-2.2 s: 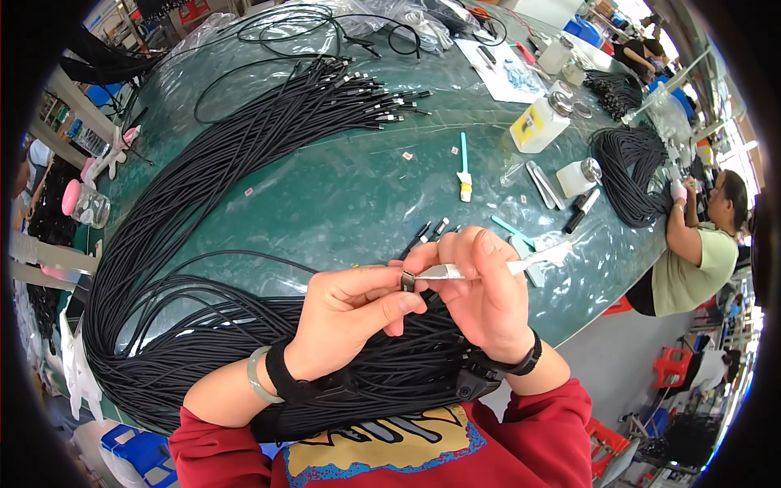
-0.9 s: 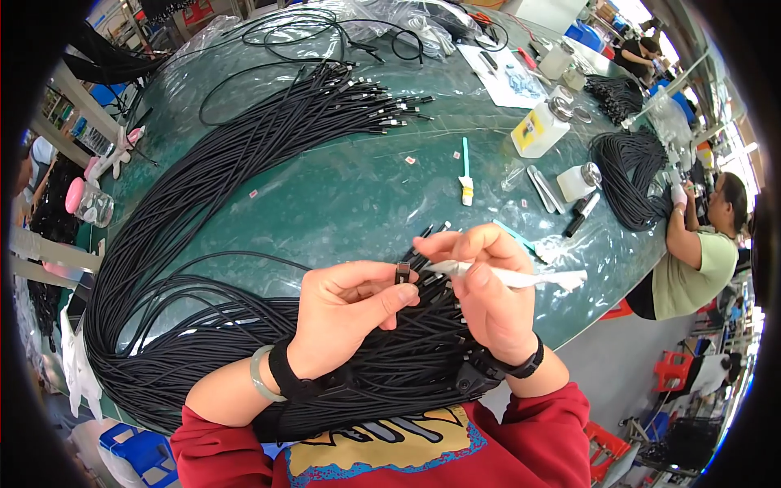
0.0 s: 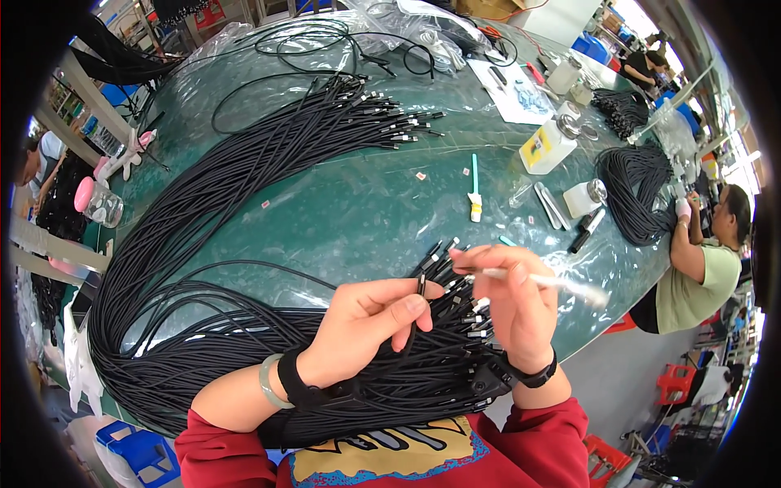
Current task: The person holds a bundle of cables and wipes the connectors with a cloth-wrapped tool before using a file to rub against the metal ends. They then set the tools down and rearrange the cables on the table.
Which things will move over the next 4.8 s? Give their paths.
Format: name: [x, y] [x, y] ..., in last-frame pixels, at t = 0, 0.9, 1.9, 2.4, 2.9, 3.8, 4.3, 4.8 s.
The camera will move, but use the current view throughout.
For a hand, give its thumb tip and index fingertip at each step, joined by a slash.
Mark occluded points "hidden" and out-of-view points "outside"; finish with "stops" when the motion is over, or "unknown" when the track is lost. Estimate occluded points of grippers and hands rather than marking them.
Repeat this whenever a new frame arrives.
white cloth-wrapped blade tool: [532, 278] [494, 202] [509, 215] stops
bunch of black USB cables: hidden hidden [274, 156] [290, 129] [258, 208] [377, 233] [389, 240] [388, 273]
left hand: [416, 302]/[431, 292] [248, 202]/[238, 182] [287, 159]/[272, 162] [289, 127]/[287, 138] [274, 173]/[278, 177] [372, 255]/[384, 287] [410, 274]/[418, 291] [422, 293]/[434, 308]
right hand: [515, 269]/[481, 262] [515, 220]/[527, 205] [523, 205]/[529, 197] [539, 202]/[542, 196] [241, 175]/[244, 188] [415, 113]/[353, 152] [429, 161]/[417, 172] [408, 233]/[362, 215]

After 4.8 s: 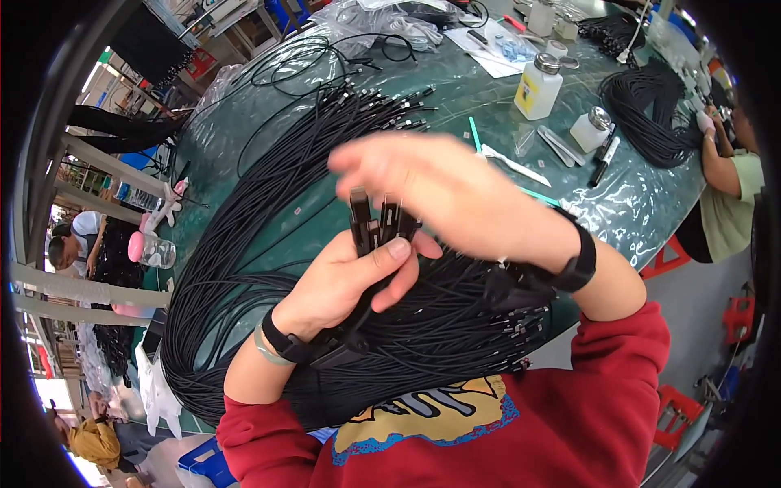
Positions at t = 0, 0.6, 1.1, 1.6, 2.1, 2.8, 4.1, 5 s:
bunch of black USB cables: [379, 232] [367, 250] [363, 288] [359, 277] [359, 278] [358, 280] [307, 231] [308, 229]
left hand: [408, 242]/[431, 256] [400, 256]/[410, 282] [402, 290]/[417, 286] [390, 285]/[412, 267] [402, 294]/[408, 313] [384, 313]/[398, 310] [347, 230]/[350, 213] [348, 232]/[346, 209]
right hand: [362, 191]/[343, 191] [394, 228]/[380, 202] [329, 255]/[309, 222] [390, 263]/[388, 243] [324, 307]/[322, 274] [313, 237]/[343, 266] [361, 254]/[368, 258] [361, 256]/[366, 257]

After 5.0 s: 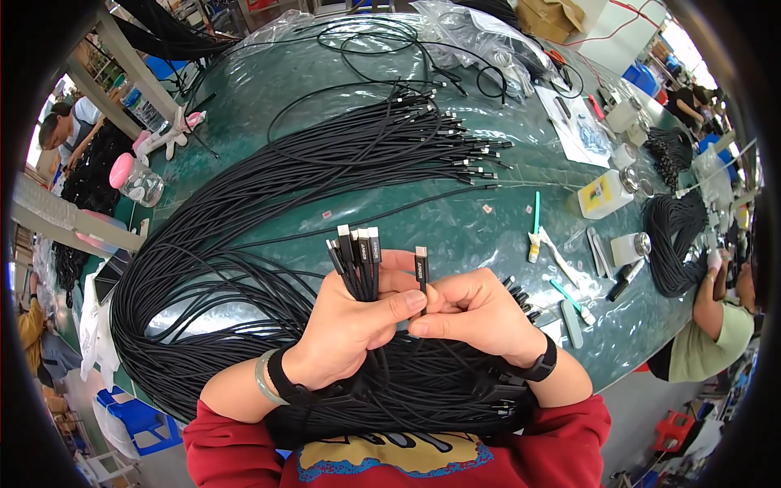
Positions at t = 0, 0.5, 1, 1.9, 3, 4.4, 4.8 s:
bunch of black USB cables: [361, 268] [391, 279] [363, 270] [400, 280] [386, 275] [474, 280] [478, 278]
left hand: [416, 298]/[415, 264] [409, 270]/[439, 256] [415, 281]/[420, 249] [412, 269]/[438, 252] [412, 272]/[435, 252] [418, 276]/[442, 252] [419, 281]/[440, 258]
right hand: [416, 324]/[418, 325] [411, 311]/[421, 318] [414, 311]/[431, 318] [410, 304]/[417, 311] [411, 311]/[411, 309] [408, 307]/[407, 307] [407, 304]/[409, 299]

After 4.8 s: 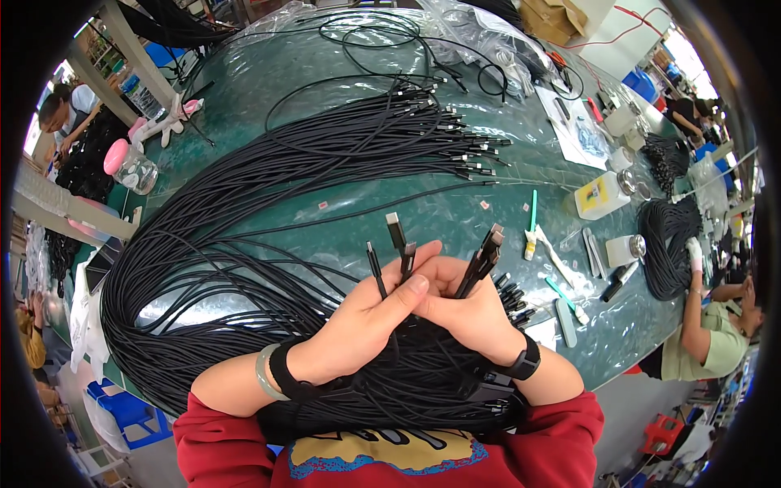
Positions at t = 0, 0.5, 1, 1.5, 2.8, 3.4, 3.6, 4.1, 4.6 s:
bunch of black USB cables: [476, 273] [478, 277] [479, 273] [485, 266] [473, 278] [484, 274] [483, 276] [476, 265] [446, 276]
left hand: [418, 274]/[438, 252] [406, 274]/[407, 235] [411, 278]/[416, 241] [392, 252]/[416, 231] [417, 272]/[441, 254] [414, 289]/[408, 283] [414, 290]/[412, 278] [416, 292]/[424, 266] [434, 324]/[443, 280]
right hand: [404, 298]/[406, 293] [408, 314]/[408, 305] [410, 301]/[407, 300] [413, 295]/[410, 293] [401, 321]/[394, 302] [412, 309]/[400, 302] [408, 317]/[400, 306] [405, 309]/[419, 299] [400, 328]/[405, 310]

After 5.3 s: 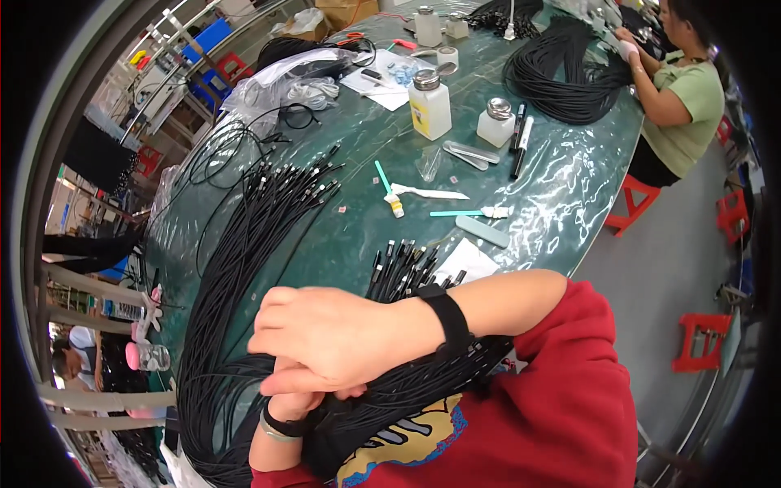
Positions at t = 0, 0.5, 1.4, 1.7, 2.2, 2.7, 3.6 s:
bunch of black USB cables: [329, 305] [343, 319] [332, 329] [336, 327] [321, 318] [322, 319] [306, 308]
light blue flat file: [482, 231] [468, 223] [367, 310] [352, 295] [364, 271] [343, 296] [319, 291]
left hand: [304, 338]/[335, 352] [355, 314]/[371, 310] [354, 322]/[364, 324] [361, 324]/[371, 325] [341, 310]/[354, 314] [336, 309]/[356, 319] [323, 302]/[343, 324]
right hand: [274, 385]/[256, 334] [477, 231]/[486, 222] [360, 302]/[341, 291] [339, 287]/[324, 275] [352, 263]/[336, 245] [341, 293]/[316, 268] [328, 297]/[297, 268]

